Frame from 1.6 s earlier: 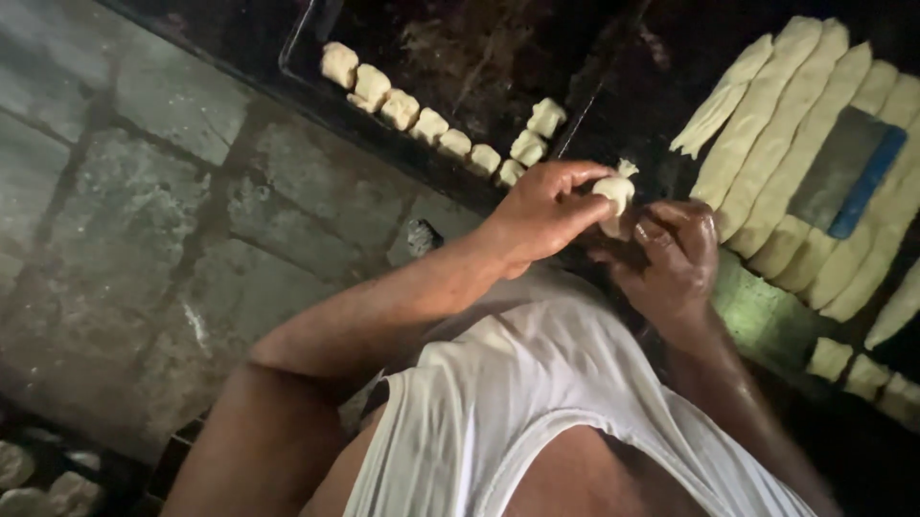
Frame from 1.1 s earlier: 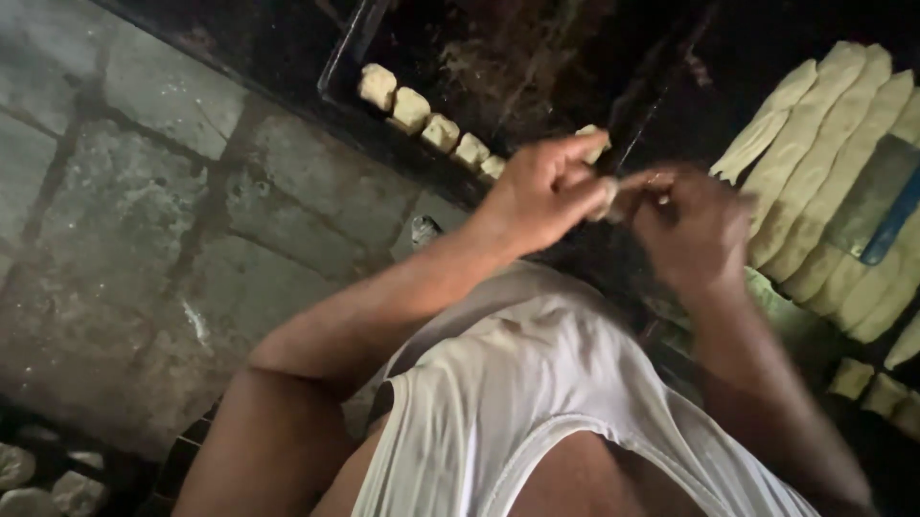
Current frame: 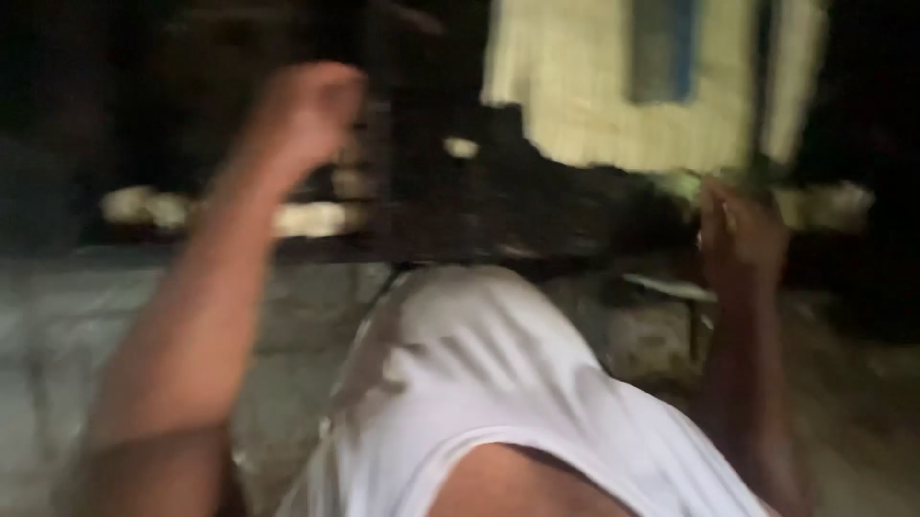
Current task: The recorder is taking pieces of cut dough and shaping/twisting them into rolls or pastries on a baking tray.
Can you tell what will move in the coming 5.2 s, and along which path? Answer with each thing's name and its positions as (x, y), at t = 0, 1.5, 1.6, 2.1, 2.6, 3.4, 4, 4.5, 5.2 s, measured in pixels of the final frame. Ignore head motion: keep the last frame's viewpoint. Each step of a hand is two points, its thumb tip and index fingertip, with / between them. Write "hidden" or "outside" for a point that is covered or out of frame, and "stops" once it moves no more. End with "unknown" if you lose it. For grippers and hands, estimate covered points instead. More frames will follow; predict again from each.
small dough piece: hidden (340, 178) (367, 185) (472, 185) (491, 200) (450, 215) (444, 194) (394, 189) (384, 59)
left hand: (352, 91)/(357, 74) (392, 172)/(384, 142) (412, 168)/(416, 146) (486, 190)/(489, 184) (478, 186)/(484, 177) (454, 219)/(431, 215) (439, 205)/(420, 196) (417, 199)/(428, 177) (337, 86)/(320, 60)
right hand: (715, 203)/(725, 209) (549, 176)/(524, 147) (515, 231)/(512, 214) (508, 164)/(525, 147) (518, 174)/(526, 172) (504, 183)/(518, 175) (474, 163)/(472, 155) (450, 212)/(451, 211) (404, 35)/(402, 34)

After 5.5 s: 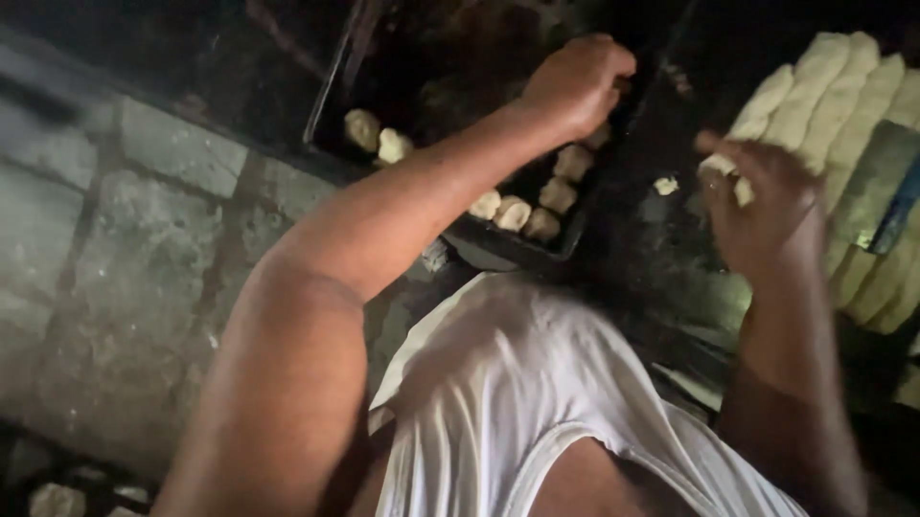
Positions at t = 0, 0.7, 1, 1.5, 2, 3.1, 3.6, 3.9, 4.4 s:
small dough piece: (624, 82) (614, 83) (599, 85) stops
small dough piece: hidden (896, 379) (755, 324) (592, 153) (673, 226) (634, 217) (649, 229) (645, 213) (641, 224)
left hand: (620, 85)/(630, 61) (632, 87)/(648, 69) (706, 297)/(718, 268) (577, 157)/(580, 136) (674, 244)/(675, 214) (615, 220)/(585, 215) (622, 231)/(603, 221) (624, 225)/(601, 213) (631, 237)/(627, 199)
right hand: (715, 162)/(712, 136) (900, 384)/(919, 371) (765, 333)/(775, 320) (699, 148)/(690, 137) (688, 204)/(707, 171) (771, 239)/(774, 212) (677, 210)/(685, 196) (712, 211)/(721, 191) (652, 207)/(661, 192)

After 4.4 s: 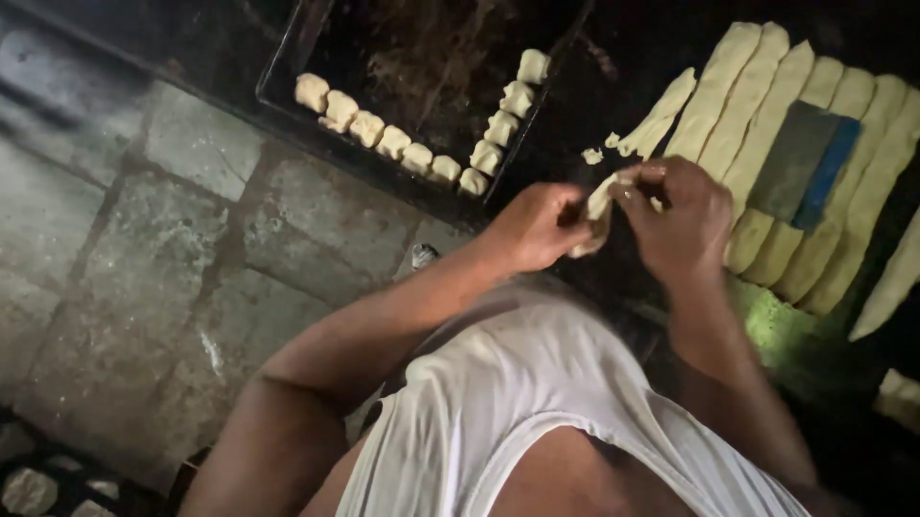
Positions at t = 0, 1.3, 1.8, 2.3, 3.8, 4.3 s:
small dough piece: (599, 205) (590, 58) (598, 76) (547, 55) stops
small dough piece: (900, 398) hidden hidden hidden (764, 359) (676, 273)
left hand: (595, 224)/(591, 189) (581, 53)/(587, 41) (599, 61)/(599, 53) (547, 83)/(547, 76) (730, 295)/(737, 255) (683, 267)/(685, 265)
right hand: (614, 195)/(621, 180) (679, 55)/(665, 48) (747, 309)/(741, 294) (755, 313)/(754, 300) (794, 369)/(824, 351) (667, 291)/(701, 269)

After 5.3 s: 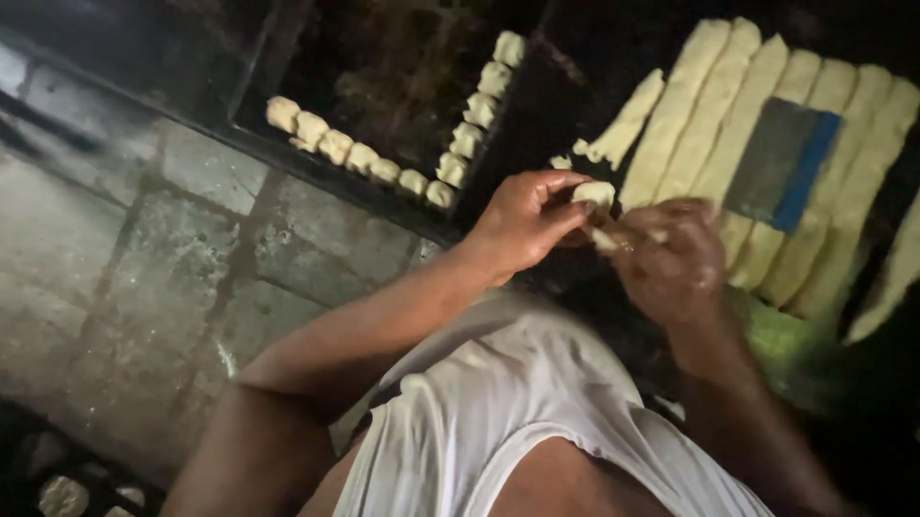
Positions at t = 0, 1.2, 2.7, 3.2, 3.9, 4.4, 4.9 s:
small dough piece: (594, 200) (593, 57) (544, 39) stops
small dough piece: hidden hidden (553, 163) (679, 136) (672, 197) (661, 227) (657, 215)
left hand: (591, 209)/(604, 195) (598, 55)/(603, 43) (572, 180)/(568, 152) (674, 150)/(668, 133) (662, 210)/(674, 209) (666, 221)/(657, 225) (645, 232)/(665, 221)
right hand: (597, 242)/(609, 228) (705, 249)/(702, 229) (621, 184)/(645, 163) (622, 198)/(628, 192) (676, 213)/(699, 199) (663, 225)/(669, 219) (653, 231)/(690, 218)

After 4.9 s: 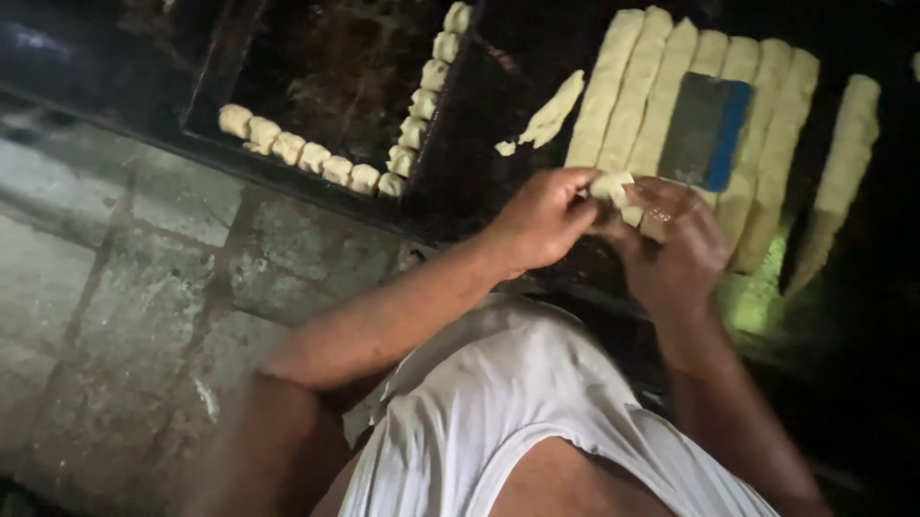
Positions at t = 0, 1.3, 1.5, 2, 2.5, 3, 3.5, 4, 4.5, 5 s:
small dough piece: (612, 190) outside (505, 6) (592, 25) (730, 55) stops
long dough strip: (778, 162) (778, 162) (778, 162) (778, 162) (798, 190) outside (848, 315) (855, 321) (864, 324) (845, 322)
left hand: (602, 208)/(621, 195) (460, 58)/(458, 45) (514, 21)/(509, 22) (556, 20)/(555, 13) (630, 211)/(643, 180) (693, 292)/(741, 284) (714, 303)/(678, 313) (736, 295)/(697, 314) (692, 315)/(687, 296) (678, 307)/(679, 295)
right hand: (609, 206)/(640, 187) outside (619, 26)/(607, 9) (809, 222)/(805, 208) (790, 120)/(806, 94) (919, 440)/outside (850, 364)/(858, 345) (800, 341)/(812, 322) (753, 339)/(788, 317) (710, 327)/(726, 304)

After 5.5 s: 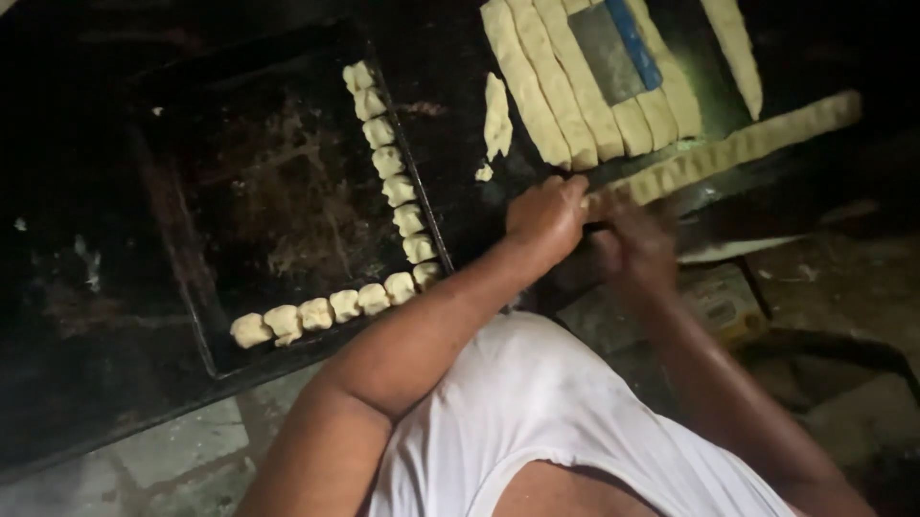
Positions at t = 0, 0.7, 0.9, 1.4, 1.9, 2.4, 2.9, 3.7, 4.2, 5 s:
long dough strip: (704, 161) (741, 131) (669, 161) (703, 142) (706, 139) hidden hidden hidden hidden hidden
metal dough scraper with blue handle: (615, 50) (615, 50) (614, 2) (569, 224) (636, 163) (839, 89) outside (563, 1) stops
small dough piece: hidden hidden hidden hidden (542, 211) (574, 198) (572, 203) (568, 189) (407, 217) (468, 208)
left hand: (582, 207)/(578, 191) (554, 224)/(548, 213) (553, 235)/(538, 219) (536, 216)/(527, 208) (527, 213)/(520, 206) (544, 204)/(536, 202) (550, 205)/(536, 200) (539, 199)/(521, 181) (405, 228)/(403, 211) (480, 222)/(473, 191)
right hand: (607, 224)/(612, 185) (622, 111)/(648, 91) (598, 14)/outside (632, 168)/(640, 120) (682, 137)/(703, 113) (804, 89)/(815, 72) (914, 51)/outside (580, 198)/(568, 189) (462, 162)/(462, 137) (473, 180)/(477, 165)

